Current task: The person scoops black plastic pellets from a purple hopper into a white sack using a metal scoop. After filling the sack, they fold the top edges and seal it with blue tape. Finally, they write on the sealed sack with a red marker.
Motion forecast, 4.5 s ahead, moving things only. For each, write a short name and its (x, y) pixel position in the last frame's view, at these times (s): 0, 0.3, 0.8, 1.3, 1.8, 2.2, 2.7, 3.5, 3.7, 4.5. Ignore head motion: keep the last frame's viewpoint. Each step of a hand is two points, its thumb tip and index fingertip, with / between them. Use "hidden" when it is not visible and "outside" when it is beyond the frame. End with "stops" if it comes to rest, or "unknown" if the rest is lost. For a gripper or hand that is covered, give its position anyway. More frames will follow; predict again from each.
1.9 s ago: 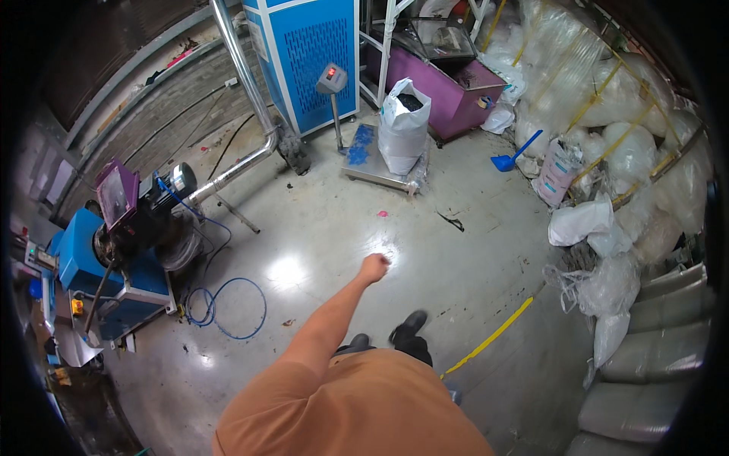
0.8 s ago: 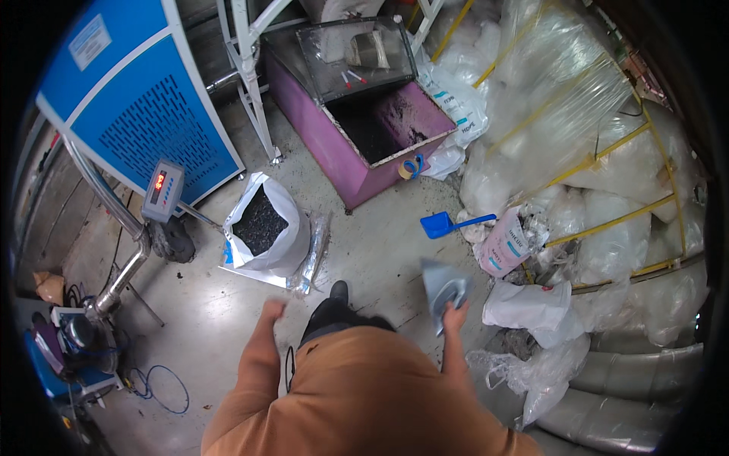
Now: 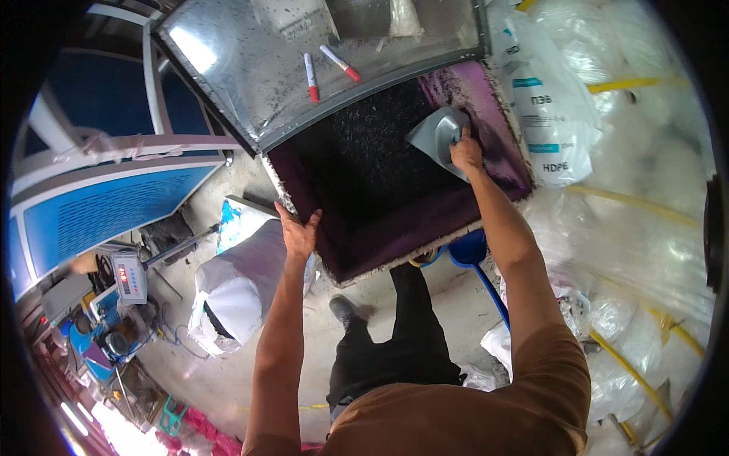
gray scoop: (440, 138) (440, 134) (406, 208) (426, 179) (420, 202) (334, 302) (265, 344) (241, 333) (240, 337) (234, 334)
left hand: (317, 211)/(276, 202) (318, 217)/(279, 210) (318, 216)/(280, 206) (323, 213)/(285, 200) (311, 263)/(276, 250) (247, 308)/(222, 306) (268, 339)/(249, 324) (272, 339)/(266, 331) stops
right hand: (452, 145)/(469, 124) (446, 141)/(452, 132) (410, 180)/(414, 175) (450, 126)/(448, 125) (446, 215)/(432, 214) (360, 323)/(349, 324) (288, 354)/(281, 358) (256, 335)/(257, 340) (253, 338)/(254, 343) (250, 337)/(249, 340)

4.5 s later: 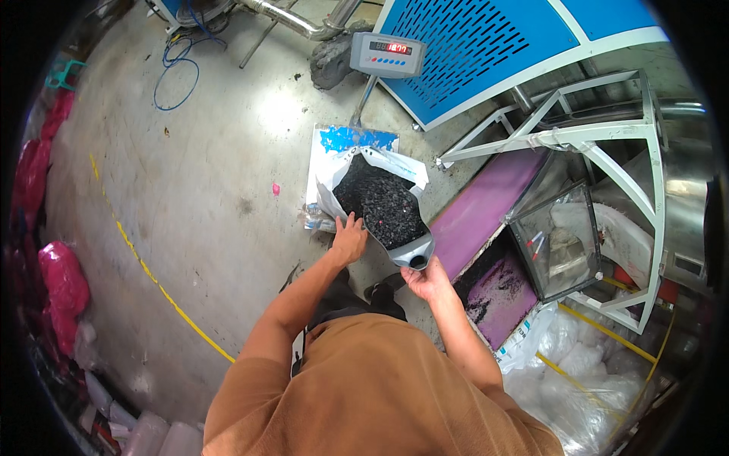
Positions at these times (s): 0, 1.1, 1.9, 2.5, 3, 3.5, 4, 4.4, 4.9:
gray scoop: (398, 222) (403, 216) (421, 210) (411, 198) (460, 197) (507, 296) (465, 282) stops
white sack of black pellets: (367, 188) (367, 188) (367, 188) (367, 188) (367, 188) (367, 188) (367, 188) (369, 189) (366, 213)
left hand: (362, 243)/(361, 230) (365, 238)/(365, 230) (365, 239)/(376, 224) (368, 233)/(371, 218) (344, 265)/(336, 241) (303, 281)/(280, 266) (303, 199)/(302, 202) (323, 170)/(323, 181) (315, 203)/(315, 208)
right hand: (423, 249)/(412, 245) (427, 234)/(418, 234) (417, 226)/(433, 221) (409, 236)/(443, 213) (485, 253)/(477, 244) (519, 309)/(510, 307) (459, 247)/(454, 246) (427, 180)/(429, 184) (419, 212)/(417, 213)

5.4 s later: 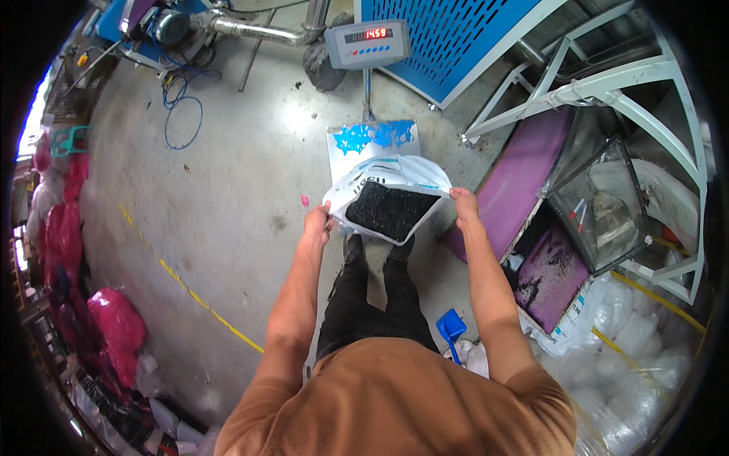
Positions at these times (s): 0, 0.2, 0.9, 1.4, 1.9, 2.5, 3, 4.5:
gray scoop: (513, 268) (513, 268) (513, 268) (513, 268) (509, 263) (495, 263) (495, 272) (415, 253)
left hand: (328, 202)/(331, 204) (319, 221)/(322, 219) (446, 243)/(455, 237) (506, 238)/(509, 210) (505, 240)/(507, 212) (503, 243)/(504, 213) (509, 242)/(510, 213) (306, 304)/(299, 300)
right hand: (452, 190)/(451, 190) (455, 209)/(456, 205) (517, 298)/(520, 294) (503, 268)/(502, 269) (507, 260)/(506, 267) (488, 265)/(488, 264) (524, 278)/(522, 275) (435, 271)/(425, 276)

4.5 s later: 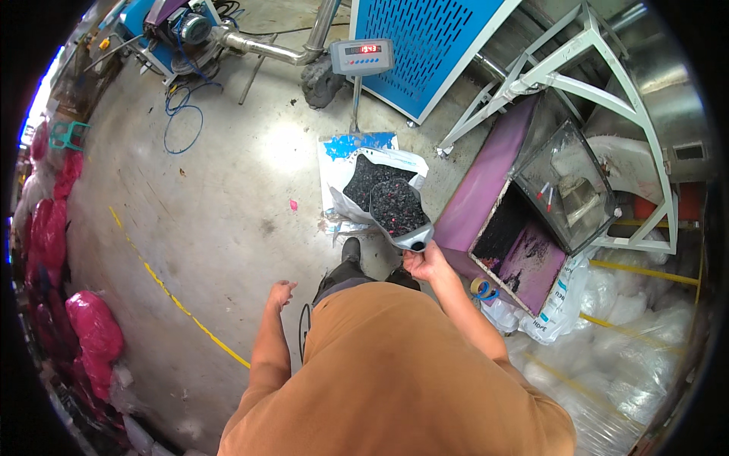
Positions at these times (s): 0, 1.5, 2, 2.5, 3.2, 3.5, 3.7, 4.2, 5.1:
left hand: (296, 283)/(288, 282) (290, 271)/(286, 271) (292, 269)/(288, 269) (291, 270)/(287, 271) (291, 269)/(288, 269) (291, 269)/(287, 270) (290, 270)/(287, 270) (290, 270)/(286, 271) (294, 264)/(291, 271)
right hand: (420, 235)/(412, 238) (421, 224)/(409, 229) (420, 223)/(411, 229) (419, 222)/(412, 228) (426, 221)/(418, 228) (428, 222)/(420, 228) (429, 222)/(422, 226) (429, 222)/(422, 227) (440, 219)/(429, 225)

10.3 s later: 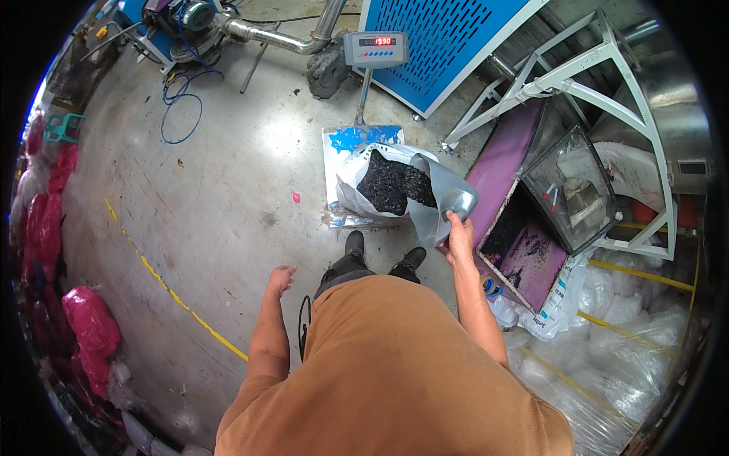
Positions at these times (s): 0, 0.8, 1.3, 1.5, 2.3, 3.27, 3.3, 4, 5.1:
gray scoop: (439, 199) (437, 200) (431, 197) (431, 197) (431, 194) (430, 196) (430, 196) (419, 192) (520, 258)
left hand: (295, 267)/(291, 268) (295, 266)/(290, 266) (295, 267)/(291, 268) (295, 267)/(291, 268) (292, 271)/(288, 272) (295, 272)/(290, 273) (295, 272)/(290, 273) (296, 277)/(293, 278) (319, 261)/(308, 261)
right hand: (451, 211)/(453, 213) (452, 215)/(451, 215) (437, 211)/(456, 208) (445, 210)/(446, 209) (436, 211)/(460, 203) (454, 211)/(450, 212) (453, 211)/(449, 212) (429, 217)/(460, 194) (531, 281)/(525, 275)

